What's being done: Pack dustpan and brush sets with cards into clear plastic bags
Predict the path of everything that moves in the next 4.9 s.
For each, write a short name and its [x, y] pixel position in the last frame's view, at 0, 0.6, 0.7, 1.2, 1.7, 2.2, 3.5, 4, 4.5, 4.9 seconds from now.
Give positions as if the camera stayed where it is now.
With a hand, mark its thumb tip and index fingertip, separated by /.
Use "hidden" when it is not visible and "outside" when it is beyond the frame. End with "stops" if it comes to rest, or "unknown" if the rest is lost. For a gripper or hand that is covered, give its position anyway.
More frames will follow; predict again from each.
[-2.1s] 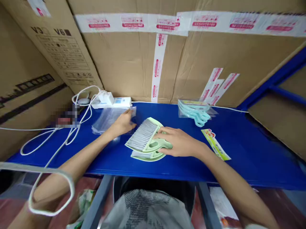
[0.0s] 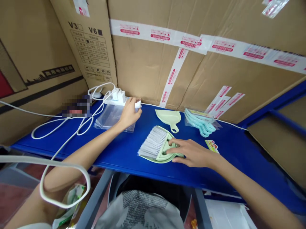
green dustpan: [169, 118] [169, 118] [169, 118] [169, 118] [170, 116] [156, 111] [155, 109] [158, 110] [165, 110] [165, 110]
green dustpan: [160, 151] [164, 117] [167, 115] [168, 116] [169, 114] [156, 109] [155, 107] [157, 108] [165, 108] [165, 108]
green hand brush: [159, 142] [168, 110] [170, 108] [171, 104] [188, 98] [175, 109] [175, 116] stops
green hand brush: [155, 151] [166, 113] [169, 111] [171, 106] [187, 101] [174, 111] [175, 118] stops
clear plastic bag: [201, 119] [201, 119] [201, 119] [201, 119] [201, 119] [201, 119] [195, 119] [196, 118] stops
left hand: [138, 108]/[141, 101] [138, 108]/[139, 101] [138, 108]/[140, 102] [148, 115]/[152, 111] [176, 130]/[173, 129] [158, 123]/[156, 126] [153, 121]/[152, 119] [151, 121]/[153, 116] [166, 131]/[168, 126] [172, 137]/[175, 132]
right hand: [173, 158]/[166, 154] [174, 128]/[174, 125] [172, 120]/[172, 117] [170, 111]/[173, 111] [186, 106]/[188, 107] [173, 115]/[175, 116] [189, 108]/[194, 108] [199, 123]/[211, 118] [200, 125]/[207, 117] [201, 125]/[207, 117]

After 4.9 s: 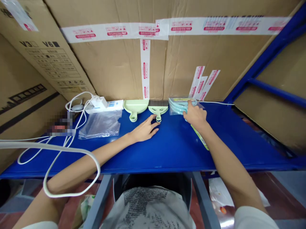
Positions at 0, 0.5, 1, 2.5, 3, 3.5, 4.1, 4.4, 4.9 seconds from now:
light blue dustpan: [180, 106] [180, 105] [170, 102] [156, 120] [159, 123] [158, 124] [157, 120] [157, 121] [154, 139]
light blue hand brush: hidden hidden [168, 98] [151, 116] [155, 118] [156, 119] [154, 117] [153, 119] [149, 135]
light blue dustpan: [179, 110] [178, 109] [170, 108] [155, 126] [158, 130] [158, 132] [158, 133] [158, 134] [155, 147]
clear plastic bag: [179, 105] [179, 104] [166, 100] [154, 116] [156, 119] [158, 121] [158, 121] [158, 122] [150, 139]
clear plastic bag: hidden hidden [166, 109] [155, 125] [159, 129] [160, 131] [160, 132] [160, 133] [151, 145]
yellow-green label card: hidden hidden [164, 95] [146, 110] [121, 99] [136, 121] [133, 124] [135, 128] [128, 111]
yellow-green label card: hidden hidden hidden [150, 123] [152, 113] [153, 115] [153, 117] [148, 119] [128, 106]
left hand: [158, 129]/[161, 124] [157, 127]/[161, 124] [136, 105]/[138, 102] [141, 121]/[140, 122] [119, 100]/[118, 100] [138, 122]/[138, 124] [141, 126]/[143, 128] [143, 129]/[142, 130] [130, 109]/[122, 100]
right hand: [185, 111]/[190, 102] [187, 109]/[191, 101] [186, 105]/[181, 99] [175, 113]/[170, 110] [178, 114]/[172, 111] [179, 115]/[173, 112] [177, 116]/[171, 113] [177, 117]/[171, 114] [169, 129]/[162, 125]

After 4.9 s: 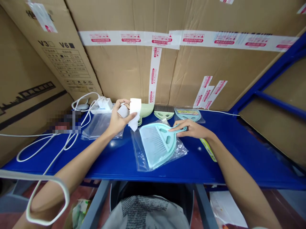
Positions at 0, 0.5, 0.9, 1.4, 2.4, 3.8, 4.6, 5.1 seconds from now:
light blue dustpan: [161, 146] [155, 153] stops
light blue hand brush: [157, 142] [152, 149] stops
light blue dustpan: [162, 155] [156, 162] stops
clear plastic bag: [157, 146] [151, 152] [150, 155] stops
clear plastic bag: [158, 153] [152, 158] stops
yellow-green label card: [134, 114] [128, 118] [145, 128] [145, 135] [155, 126] [158, 122] [163, 126] [208, 144]
yellow-green label card: [135, 109] [127, 113] [145, 129] [147, 136] [156, 128] [159, 123] [164, 128] [208, 146]
left hand: [137, 113]/[129, 103] [135, 117]/[128, 96] [147, 132]/[149, 109] [151, 141]/[160, 119] [150, 132]/[152, 120] [147, 121]/[143, 120] [154, 126]/[153, 124] [150, 122]/[149, 124]
right hand: [175, 136]/[168, 132] [171, 145]/[162, 139] [164, 131]/[158, 121] [154, 143]/[150, 135] [163, 128]/[162, 122] [168, 124]/[167, 119] [169, 131]/[168, 129] [207, 144]/[212, 139]

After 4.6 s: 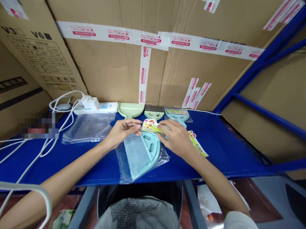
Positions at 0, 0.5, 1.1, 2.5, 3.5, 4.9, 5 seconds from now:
light blue dustpan: [145, 155] [145, 155] [145, 155] [145, 155] [151, 130] [118, 102] [122, 106]
light blue hand brush: [142, 151] [142, 151] [142, 151] [142, 151] [148, 128] [115, 101] [120, 105]
clear plastic bag: [141, 156] [141, 156] [141, 156] [141, 156] [147, 129] [159, 131] [155, 138]
yellow-green label card: [152, 127] [195, 142] [194, 143] [193, 152] stops
yellow-green label card: [153, 128] [195, 143] [194, 144] [193, 153] stops
left hand: [143, 127]/[143, 124] [140, 123]/[139, 125] [139, 122]/[139, 125] [136, 118]/[135, 120] [134, 121]/[129, 116] [104, 104]/[97, 99] [107, 106]/[99, 102]
right hand: [159, 131]/[158, 129] [194, 141]/[198, 136] [192, 142]/[197, 132] [162, 129]/[161, 128] [170, 113]/[171, 119] [169, 120]/[171, 126] [163, 126]/[166, 131]

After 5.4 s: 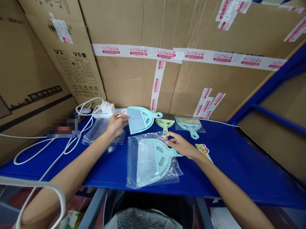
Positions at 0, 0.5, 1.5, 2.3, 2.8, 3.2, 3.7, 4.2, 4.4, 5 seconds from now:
light blue dustpan: [143, 120] [144, 127] [153, 134] stops
light blue hand brush: [140, 118] [142, 125] hidden [143, 139] stops
light blue dustpan: [156, 161] [174, 134] [166, 140] [156, 134] [156, 146] [155, 155] stops
light blue hand brush: [153, 158] [170, 132] [163, 138] [152, 132] [152, 144] [151, 153] stops
clear plastic bag: [153, 158] [172, 127] [168, 130] [205, 111] [181, 128] [156, 137] [163, 125] [158, 124] [153, 121] [152, 124]
clear plastic bag: [154, 163] [172, 136] [167, 138] [203, 121] [182, 135] [156, 142] [161, 132] [157, 129] [152, 127] [152, 129]
left hand: [130, 118]/[123, 115] [136, 118]/[134, 119] [146, 123]/[145, 121] [148, 129]/[142, 132] [148, 139]/[144, 129] [144, 139]/[143, 136] [149, 131]/[147, 119] [148, 129]/[144, 116] [147, 127]/[141, 114] [147, 125]/[142, 110]
right hand: [164, 142]/[165, 141] [183, 124]/[184, 120] [182, 124]/[185, 120] [223, 117]/[234, 107] [197, 121]/[194, 119] [172, 135]/[171, 126] [175, 133]/[174, 124] [171, 136]/[168, 123] [167, 138]/[165, 124] [167, 141]/[165, 121]

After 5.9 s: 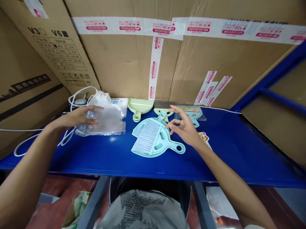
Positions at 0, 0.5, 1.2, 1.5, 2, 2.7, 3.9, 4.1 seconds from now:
light blue dustpan: [154, 142] [154, 142] [154, 142] [154, 142] [151, 143] [154, 122] [99, 95] [101, 95]
light blue hand brush: [151, 139] [151, 139] [151, 139] [151, 139] [147, 139] [153, 117] [153, 129] [152, 132]
clear plastic bag: [103, 116] [104, 119] [103, 119] [103, 119] [108, 118] [88, 120] stops
clear plastic bag: [103, 120] [104, 122] [102, 123] [102, 122] [108, 122] [89, 123] stops
left hand: [101, 120]/[104, 109] [103, 120]/[97, 110] [100, 119]/[95, 111] [99, 118]/[95, 110] [97, 117]/[93, 110] [124, 102]/[127, 105] [114, 104]/[116, 101] [116, 105]/[117, 102]
right hand: [168, 124]/[169, 106] [124, 123]/[117, 122] [101, 140]/[97, 123] [101, 140]/[100, 120] [157, 153]/[154, 145] [162, 132]/[163, 131] [168, 123]/[162, 129] [167, 125]/[162, 131]

